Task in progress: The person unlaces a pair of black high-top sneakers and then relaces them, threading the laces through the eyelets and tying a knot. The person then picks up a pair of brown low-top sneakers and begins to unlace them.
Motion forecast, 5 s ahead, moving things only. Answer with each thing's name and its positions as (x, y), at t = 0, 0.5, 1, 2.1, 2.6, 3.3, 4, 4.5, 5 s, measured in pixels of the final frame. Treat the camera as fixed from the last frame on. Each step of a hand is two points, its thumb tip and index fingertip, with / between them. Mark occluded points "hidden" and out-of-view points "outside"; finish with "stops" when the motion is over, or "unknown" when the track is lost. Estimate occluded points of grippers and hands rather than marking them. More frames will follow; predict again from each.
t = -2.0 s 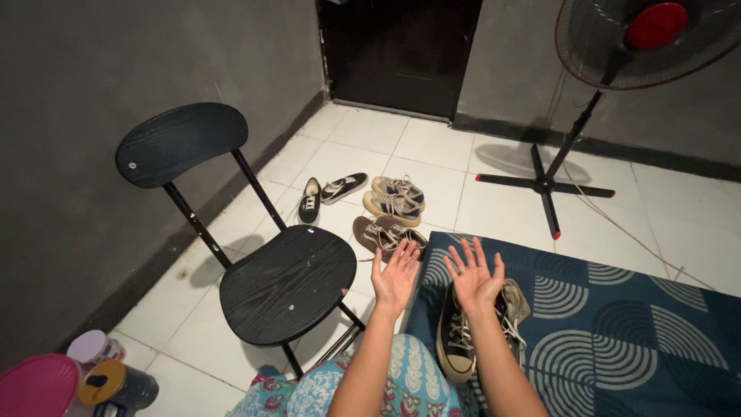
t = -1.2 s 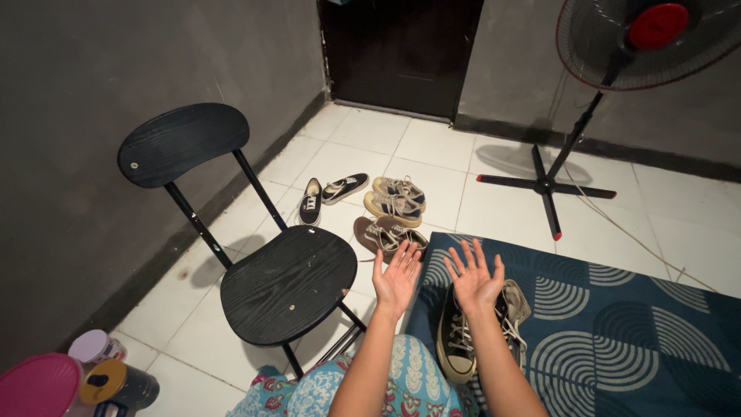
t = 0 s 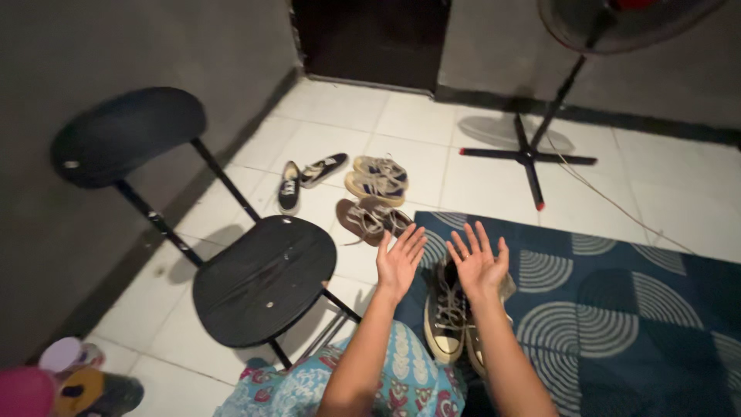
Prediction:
black high-top sneaker: (446, 313) (458, 313) (446, 284) (198, 289) (208, 284) (244, 290) (241, 301) (236, 300) (228, 305)
black high-top sneaker: (486, 319) (503, 313) (495, 277) (187, 273) (163, 277) (207, 281) (168, 281) stops
white shoelace: (448, 310) (448, 310) (448, 290) (209, 290) (216, 279) (254, 288) (240, 288) (232, 284) (245, 298)
left hand: (386, 233)/(414, 225) (478, 285)/(460, 267) (460, 254)/(452, 258) (205, 221)/(206, 226) (183, 242)/(160, 239) (228, 265)/(195, 263) (200, 272)/(192, 268) (209, 279)/(214, 279) (152, 236)/(146, 231)
right hand: (501, 239)/(477, 223) (495, 277)/(511, 272) (482, 254)/(490, 254) (224, 219)/(231, 211) (240, 249)/(242, 221) (261, 265)/(255, 243) (232, 292)/(237, 277) (227, 291)/(229, 274) (238, 294)/(239, 291)

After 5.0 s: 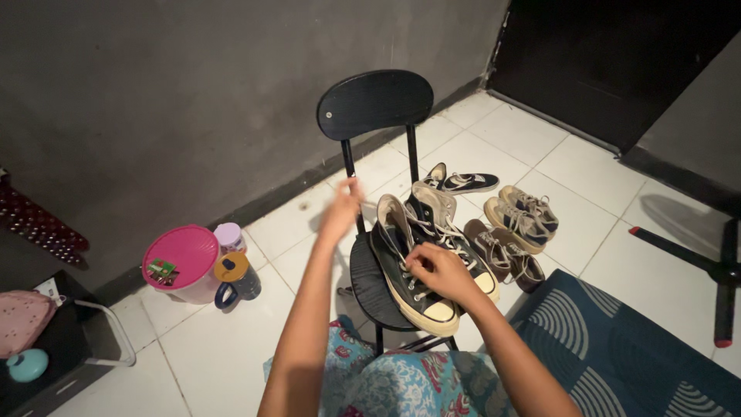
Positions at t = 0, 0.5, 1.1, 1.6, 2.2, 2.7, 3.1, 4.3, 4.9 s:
left hand: (361, 188)/(354, 182) (383, 214)/(388, 207) (378, 222)/(397, 212) (413, 243)/(406, 238) (412, 263)/(402, 257) (398, 244)/(398, 251) (416, 251)/(408, 252) (415, 259)/(409, 257) (402, 251)/(383, 260)
right hand: (413, 267)/(412, 264) (396, 243)/(400, 241) (440, 204)/(432, 215) (432, 217)/(423, 203) (440, 238)/(444, 221) (420, 253)/(427, 251) (417, 256)/(422, 256) (420, 259)/(425, 255) (408, 261)/(413, 247)

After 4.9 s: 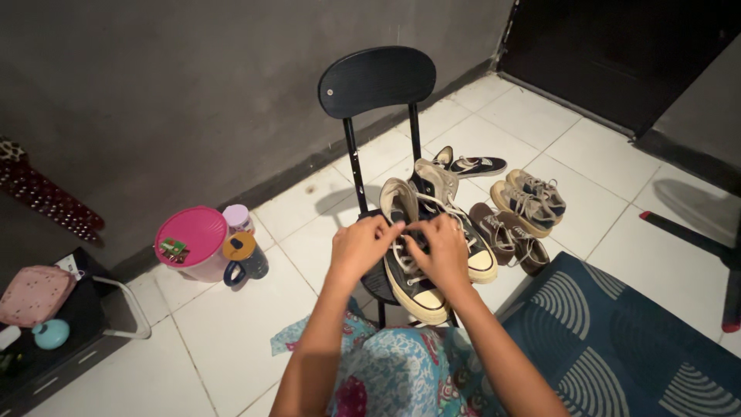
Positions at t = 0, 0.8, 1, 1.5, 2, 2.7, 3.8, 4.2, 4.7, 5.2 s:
white shoelace: (409, 257) (408, 257) (408, 258) (410, 259) (414, 255) (415, 254) (417, 257) (419, 252) (422, 248) (416, 261)
left hand: (402, 229)/(384, 239) (388, 221)/(379, 221) (387, 221)/(377, 224) (391, 221)/(382, 223) (394, 228)/(377, 240) (402, 249)/(395, 246) (407, 242)/(406, 240) (422, 233)/(420, 215) (415, 247)/(410, 243) (415, 251)/(411, 249)
right hand: (408, 240)/(414, 226) (406, 238)/(407, 224) (403, 234)/(403, 230) (406, 239)/(406, 231) (462, 214)/(478, 193) (422, 242)/(422, 244) (442, 224)/(438, 220) (419, 238)/(414, 233) (440, 223)/(458, 214) (420, 234)/(435, 227)

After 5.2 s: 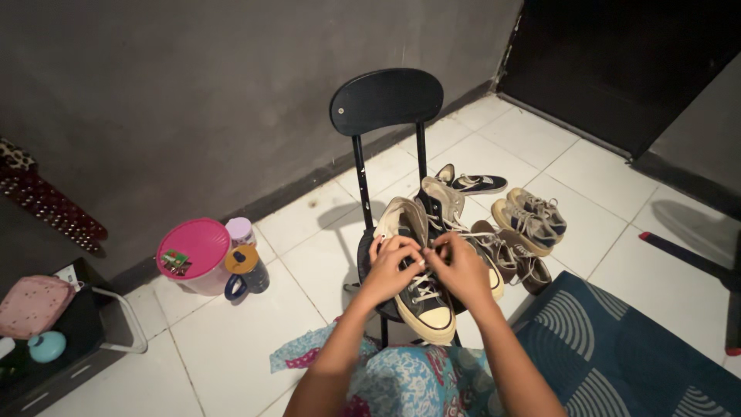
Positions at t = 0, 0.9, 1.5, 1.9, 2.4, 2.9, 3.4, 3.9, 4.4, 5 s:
white shoelace: (423, 278) (423, 274) (426, 273) (421, 267) (420, 279) (425, 282) (423, 278) (421, 280) (434, 272) (441, 268)
left hand: (422, 268)/(417, 266) (421, 269)/(421, 248) (421, 250)/(415, 231) (407, 253)/(405, 232) (414, 285)/(410, 277) (417, 283)/(416, 284) (420, 282)/(418, 275) (413, 278)/(404, 272) (437, 270)/(432, 264) (431, 267)/(430, 261)
right hand: (428, 251)/(442, 245) (428, 255)/(427, 244) (430, 258)/(431, 250) (435, 249)/(438, 239) (427, 289)/(427, 278) (429, 292)/(430, 264) (426, 290)/(426, 265) (430, 272)/(429, 266) (425, 284)/(428, 269) (433, 280)/(444, 265)

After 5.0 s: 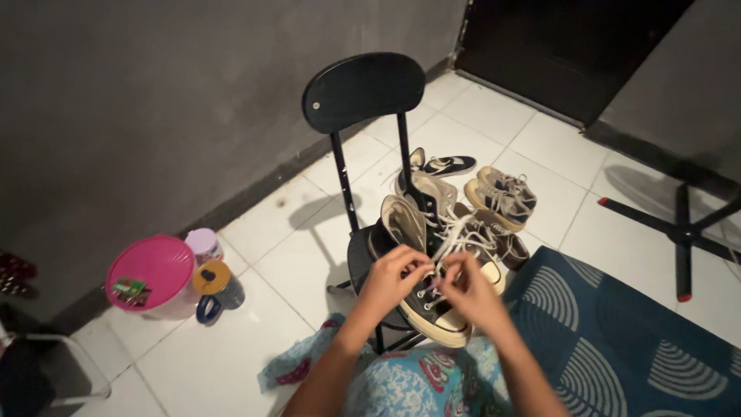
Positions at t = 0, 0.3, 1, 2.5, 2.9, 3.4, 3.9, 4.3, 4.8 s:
white shoelace: (438, 266) (439, 259) (438, 265) (433, 261) (432, 263) (436, 276) (438, 269) (441, 281) (415, 271)
left hand: (428, 268)/(425, 261) (439, 257)/(435, 253) (429, 277)/(427, 272) (431, 279)/(425, 266) (430, 270)/(426, 263) (434, 279)/(437, 263) (453, 270)/(452, 257) (428, 261)/(439, 251) (407, 258)/(412, 244)
right hand: (431, 281)/(439, 263) (415, 300)/(431, 269) (480, 241)/(468, 232) (439, 280)/(441, 271) (433, 271)/(437, 262) (452, 270)/(452, 266) (457, 256)/(453, 250) (457, 269)/(470, 253) (457, 251)/(455, 239)

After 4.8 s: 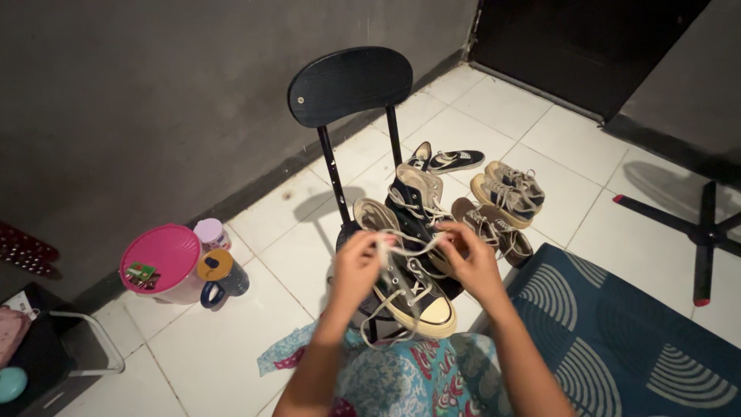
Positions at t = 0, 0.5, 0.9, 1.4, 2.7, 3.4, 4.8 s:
black high-top sneaker: (402, 278) (398, 268) (396, 267) (396, 266) (395, 264) (399, 265) (404, 261)
white shoelace: (399, 261) (402, 261) (396, 267) (399, 272) (399, 258) (409, 279) (415, 278)
left hand: (390, 247)/(396, 234) (387, 256)/(388, 250) (418, 280)/(412, 275) (416, 278)/(412, 271) (394, 244)/(397, 240) (413, 275)/(413, 266) (412, 273)/(408, 268)
right hand: (442, 243)/(442, 230) (422, 262)/(428, 260) (422, 271)/(429, 251) (421, 272)/(431, 258) (412, 275)/(416, 248) (422, 270)/(421, 263) (424, 278)/(445, 236)

